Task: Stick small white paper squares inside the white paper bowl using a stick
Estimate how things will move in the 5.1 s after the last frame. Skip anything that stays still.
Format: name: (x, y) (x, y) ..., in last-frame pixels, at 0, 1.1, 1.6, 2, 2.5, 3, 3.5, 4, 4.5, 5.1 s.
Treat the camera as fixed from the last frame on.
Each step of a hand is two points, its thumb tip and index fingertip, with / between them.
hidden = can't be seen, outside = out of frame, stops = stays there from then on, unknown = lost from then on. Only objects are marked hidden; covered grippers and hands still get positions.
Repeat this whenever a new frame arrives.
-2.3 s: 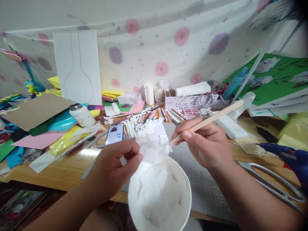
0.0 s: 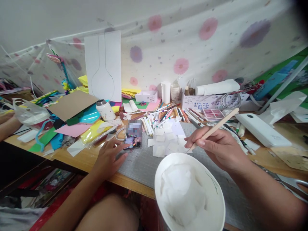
flat wooden stick: (213, 130) (211, 128) (216, 122) (216, 122) (222, 124) (231, 134) (231, 131) (232, 131) (228, 133) (221, 126)
small white paper square: hidden hidden hidden hidden hidden (182, 138) (184, 141) (184, 142) (185, 143) (187, 143)
left hand: (125, 151)/(129, 145) (124, 126)/(128, 124) (147, 128)/(150, 130) (158, 141)/(158, 136) (162, 135)/(162, 136) (182, 143)/(177, 149) (180, 144)/(176, 149) (182, 144)/(177, 150) (182, 143)/(177, 149) (183, 143)/(180, 146)
right hand: (196, 141)/(194, 144) (197, 139)/(194, 143) (199, 128)/(198, 132) (197, 128)/(196, 131) (200, 131)/(200, 133) (205, 144)/(204, 140) (205, 139)/(204, 138) (204, 141)/(201, 139) (202, 140)/(197, 140) (200, 129)/(197, 134)

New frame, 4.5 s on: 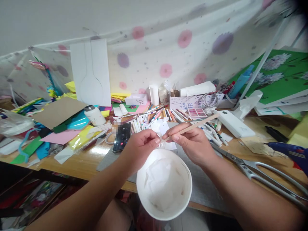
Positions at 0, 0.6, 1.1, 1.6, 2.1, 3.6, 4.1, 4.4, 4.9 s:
flat wooden stick: (191, 128) (190, 123) (190, 121) (189, 118) (184, 119) (211, 126) (210, 125) (209, 125) (206, 125)
small white paper square: (161, 139) (166, 140) (168, 133) (162, 129) (157, 131) (155, 137) (157, 138) stops
left hand: (160, 140)/(156, 146) (164, 140)/(161, 143) (154, 134)/(153, 129) (165, 136)/(162, 125) (158, 134)/(156, 130) (161, 137)/(163, 141) (163, 138)/(164, 144) (163, 139)/(164, 144) (163, 140)/(158, 139)
right hand: (171, 135)/(170, 135) (175, 127)/(173, 131) (175, 125)/(176, 127) (173, 123)/(174, 124) (173, 122)/(174, 124) (182, 135)/(182, 129) (178, 137)/(177, 132) (178, 137)/(176, 132) (176, 137)/(172, 135)

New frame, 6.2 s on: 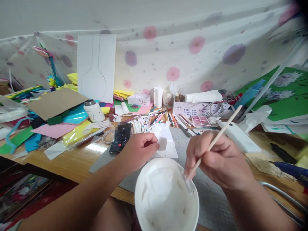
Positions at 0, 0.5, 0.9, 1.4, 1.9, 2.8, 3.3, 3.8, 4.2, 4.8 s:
flat wooden stick: (214, 142) (218, 131) (214, 133) (208, 137) (222, 142) (233, 145) (233, 146) (234, 147) (236, 147) (233, 142)
small white paper square: (161, 144) (169, 147) (170, 149) (164, 150) (167, 155) (162, 149) (163, 150) (164, 151) (163, 149) (166, 147)
left hand: (159, 146)/(152, 152) (165, 147)/(156, 156) (166, 151)/(160, 160) (165, 150)/(165, 151) (166, 153)/(166, 156) (168, 151)/(167, 159) (168, 152)/(167, 160) (169, 153)/(169, 160) (168, 152)/(167, 153) (172, 150)/(166, 145)
right hand: (202, 158)/(199, 158) (192, 145)/(190, 144) (191, 145)/(190, 143) (190, 146)/(188, 145) (191, 151)/(191, 147) (190, 155)/(191, 149) (190, 156)/(190, 149) (189, 155)/(189, 148) (187, 155)/(187, 151) (188, 151)/(189, 148)

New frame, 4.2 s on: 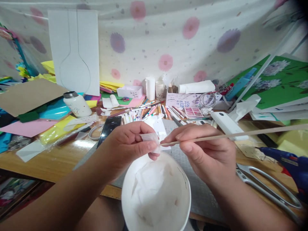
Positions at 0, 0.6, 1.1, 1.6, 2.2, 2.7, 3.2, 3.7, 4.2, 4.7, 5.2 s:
flat wooden stick: (234, 135) (231, 129) (225, 131) (220, 130) (216, 129) (215, 122) (195, 157) (204, 124) (207, 127) (231, 132) (235, 134)
small white paper square: (152, 142) (155, 140) (160, 145) (156, 142) (156, 145) (159, 143) (167, 205) hidden hidden hidden hidden
small white paper square: hidden hidden hidden hidden hidden (151, 143) (145, 139) (159, 145) (151, 141) (152, 145) (153, 147)
left hand: (159, 145)/(156, 146) (163, 143)/(156, 137) (165, 146)/(154, 150) (154, 140)/(147, 152) (156, 144)/(153, 153) (149, 143)/(145, 150) (141, 138)/(139, 144) (154, 146)/(153, 151) (160, 145)/(157, 142) (157, 145)/(155, 151) (158, 147)/(156, 153)
right hand: (179, 147)/(178, 143) (180, 143)/(180, 139) (179, 144)/(178, 142) (177, 144)/(178, 141) (177, 143)/(177, 140) (184, 135)/(182, 133) (184, 191)/(185, 195) (182, 140)/(179, 136) (186, 140)/(183, 138) (186, 145)/(187, 139) (185, 148)/(184, 141)

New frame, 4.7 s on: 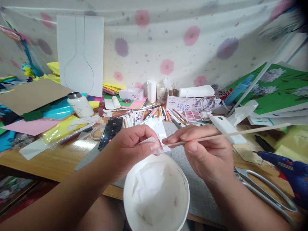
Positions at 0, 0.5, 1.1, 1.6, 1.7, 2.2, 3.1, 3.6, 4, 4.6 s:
flat wooden stick: (226, 135) (229, 137) (226, 135) (232, 137) (231, 137) (233, 138) (231, 136) (227, 136) (220, 136) (227, 142)
small white paper square: (154, 145) (155, 147) (155, 150) (156, 148) (156, 147) (156, 148) (156, 148) (156, 146) (156, 144) (166, 150)
left hand: (158, 145)/(156, 152) (159, 147)/(157, 154) (162, 151)/(158, 156) (161, 148)/(160, 154) (162, 147)/(159, 154) (162, 148)/(159, 154) (161, 145)/(159, 156) (159, 144)/(158, 153) (158, 142)/(157, 151) (159, 146)/(152, 153)
right hand: (186, 146)/(186, 140) (185, 149)/(184, 142) (185, 147)/(184, 140) (184, 148)/(184, 142) (183, 148)/(184, 142) (183, 150)/(185, 142) (184, 149)/(184, 143) (178, 150)/(177, 147) (173, 149)/(172, 151) (172, 149)/(170, 151)

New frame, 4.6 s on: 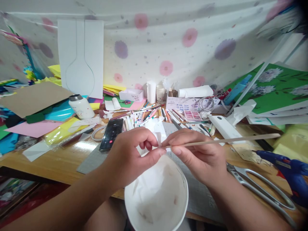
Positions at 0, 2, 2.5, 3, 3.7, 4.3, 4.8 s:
flat wooden stick: (221, 141) (167, 135) (170, 131) (163, 136) (162, 136) (183, 124) (181, 127)
small white paper square: hidden hidden hidden (153, 145) (154, 144) (160, 141) (158, 146)
left hand: (158, 146)/(152, 153) (104, 112)/(106, 115) (111, 115)/(115, 117) unknown
right hand: (171, 148)/(168, 151) (156, 141)/(155, 138) (157, 139)/(157, 135) (154, 143)/(153, 138) (155, 142)/(153, 137) (172, 128)/(171, 131) (173, 131)/(172, 134)

